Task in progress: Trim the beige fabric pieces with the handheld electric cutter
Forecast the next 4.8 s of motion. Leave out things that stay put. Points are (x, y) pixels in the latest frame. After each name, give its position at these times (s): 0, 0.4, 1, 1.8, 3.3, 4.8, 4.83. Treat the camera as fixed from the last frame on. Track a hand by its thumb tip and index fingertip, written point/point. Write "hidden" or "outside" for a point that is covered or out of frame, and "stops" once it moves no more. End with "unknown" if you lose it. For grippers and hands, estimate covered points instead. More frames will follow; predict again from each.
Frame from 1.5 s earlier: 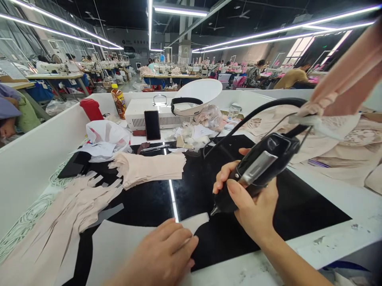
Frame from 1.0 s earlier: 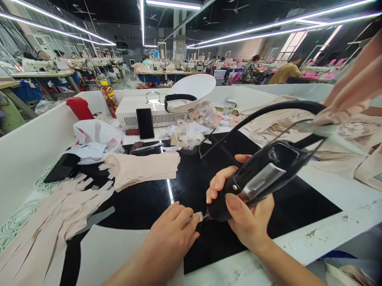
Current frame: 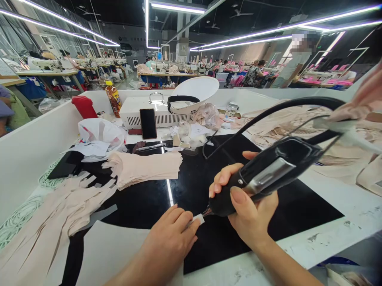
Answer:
black handheld electric cutter: (263, 175) (257, 176) (257, 176) (263, 186) (270, 188) (267, 187) (264, 188)
beige fabric piece: (131, 252) (133, 253) (133, 253) (132, 253) (141, 251) stops
left hand: (192, 233)/(200, 222) (194, 236)/(202, 225) (193, 235)/(201, 225) (193, 236)/(201, 226) (192, 248)/(199, 240) stops
right hand: (228, 185)/(244, 157) (224, 185)/(239, 158) (224, 185)/(239, 158) (229, 193)/(242, 163) (226, 196)/(249, 168) (230, 195)/(243, 165) (230, 194)/(244, 166)

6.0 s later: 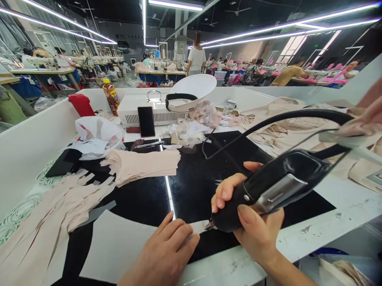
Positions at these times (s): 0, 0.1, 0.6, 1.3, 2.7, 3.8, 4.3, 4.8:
black handheld electric cutter: (270, 188) (270, 189) (276, 195) (292, 207) (297, 220) (253, 183) (239, 180) (230, 177)
beige fabric piece: (140, 247) (141, 247) (145, 245) (150, 232) (156, 233) stops
left hand: (190, 245)/(198, 239) (190, 244)/(198, 239) (169, 245)/(182, 229) (164, 237)/(187, 223) (205, 271)/(203, 232) unknown
right hand: (238, 201)/(248, 167) (236, 202)/(247, 169) (235, 205)/(250, 171) (240, 215)/(260, 183) (248, 221)/(265, 185) (221, 191)/(230, 176) (212, 189)/(222, 174) (205, 185)/(215, 169)

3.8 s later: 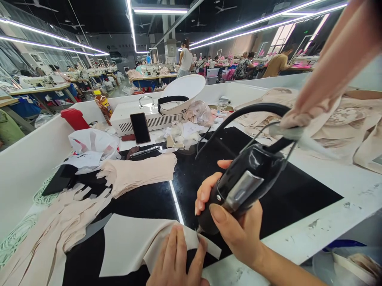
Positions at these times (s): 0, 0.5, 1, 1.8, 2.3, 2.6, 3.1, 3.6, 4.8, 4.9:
black handheld electric cutter: (242, 185) (228, 182) (219, 180) (211, 173) (207, 172) (235, 181) (249, 197) (244, 196) (228, 183) (224, 184)
beige fabric piece: (155, 244) (153, 245) (154, 243) (157, 241) (156, 242) (160, 243) (155, 259) (152, 263) (158, 259) (158, 259)
right hand: (210, 197)/(220, 179) (202, 195)/(212, 177) (194, 191)/(204, 173) (185, 188)/(200, 164) (179, 185)/(197, 158) (207, 200)/(215, 160) (219, 215)/(226, 173) (211, 212)/(220, 173) (197, 202)/(207, 165) (196, 197)/(206, 166)

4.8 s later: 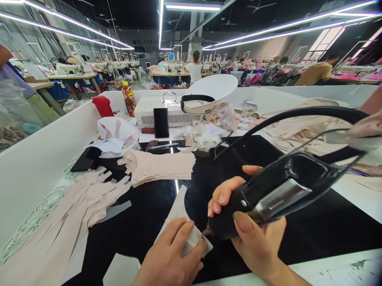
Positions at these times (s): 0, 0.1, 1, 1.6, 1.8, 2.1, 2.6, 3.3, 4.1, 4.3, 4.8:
black handheld electric cutter: (275, 195) (269, 195) (256, 187) (274, 201) (278, 203) (281, 205) (280, 203) (270, 196) (263, 198) (266, 199) (270, 200)
beige fabric piece: (167, 254) (167, 254) (165, 254) (176, 261) (177, 260) (175, 260) (175, 262) (179, 267) (179, 264) stops
left hand: (202, 255)/(203, 239) (200, 257)/(204, 239) (196, 259)/(204, 233) (184, 273)/(184, 250) (201, 274)/(199, 253) (195, 261)/(197, 242) (195, 265)/(198, 241) (199, 270)/(203, 244) (183, 229)/(194, 229) (183, 233)/(192, 228) (182, 235)/(188, 226)
right hand: (233, 208)/(245, 170) (230, 202)/(243, 171) (221, 196)/(233, 168) (232, 212)/(242, 177) (236, 219)/(247, 180) (235, 215)/(244, 179) (234, 213)/(246, 176) (228, 209)/(240, 172) (223, 208)/(235, 176) (226, 210)/(236, 176) (226, 211)/(237, 177)

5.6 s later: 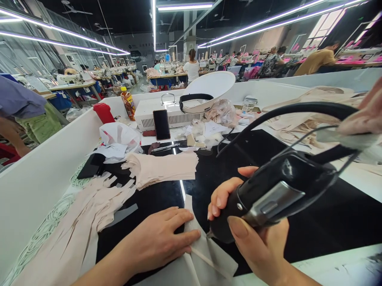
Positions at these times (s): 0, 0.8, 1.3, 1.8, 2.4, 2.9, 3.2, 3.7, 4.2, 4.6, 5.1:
black handheld electric cutter: (272, 195) (250, 181) (240, 177) (233, 171) (229, 165) (229, 160) (248, 151) (256, 157) stops
beige fabric piece: (189, 263) (189, 263) (189, 261) (189, 259) (188, 258) (188, 260) (184, 266) outside hidden (193, 249) (191, 238)
left hand: (192, 247)/(199, 235) (193, 248)/(202, 235) (192, 248)/(200, 236) (191, 246)/(202, 235) (189, 244)/(201, 234) (183, 228)/(196, 216) (183, 209)/(188, 209) (199, 209)/(203, 218) (191, 230)/(196, 242) (145, 211)/(150, 212) (163, 254)/(163, 205)
right hand: (230, 207)/(240, 174) (217, 192)/(231, 165) (207, 184)/(226, 161) (203, 177)/(220, 164) (201, 172)/(219, 161) (196, 170)/(215, 160) (218, 161)/(233, 133) (225, 192)/(213, 195) (200, 237)/(201, 241) (217, 220)/(209, 214) (220, 213)/(211, 206)

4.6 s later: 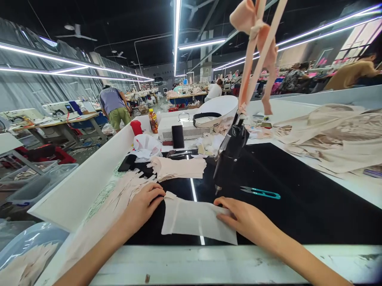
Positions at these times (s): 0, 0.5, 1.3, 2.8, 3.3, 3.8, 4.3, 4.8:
beige fabric piece: (197, 219) (198, 220) (195, 219) (180, 168) stops
beige fabric piece: hidden hidden hidden hidden hidden (118, 222) (135, 209) (183, 223)
left hand: (163, 197)/(167, 199) (175, 237)/(177, 199) (162, 196)/(165, 197) (163, 156)/(162, 157) (148, 162)/(147, 162) (119, 198)/(121, 201) (138, 207)/(141, 211) (176, 218)/(181, 217)
right hand: (221, 212)/(215, 209) (225, 210)/(218, 205) (225, 210)/(220, 201) (202, 165)/(201, 163) (199, 173)/(190, 172) (184, 194)/(176, 195) (150, 231)/(148, 227) (183, 209)/(178, 216)

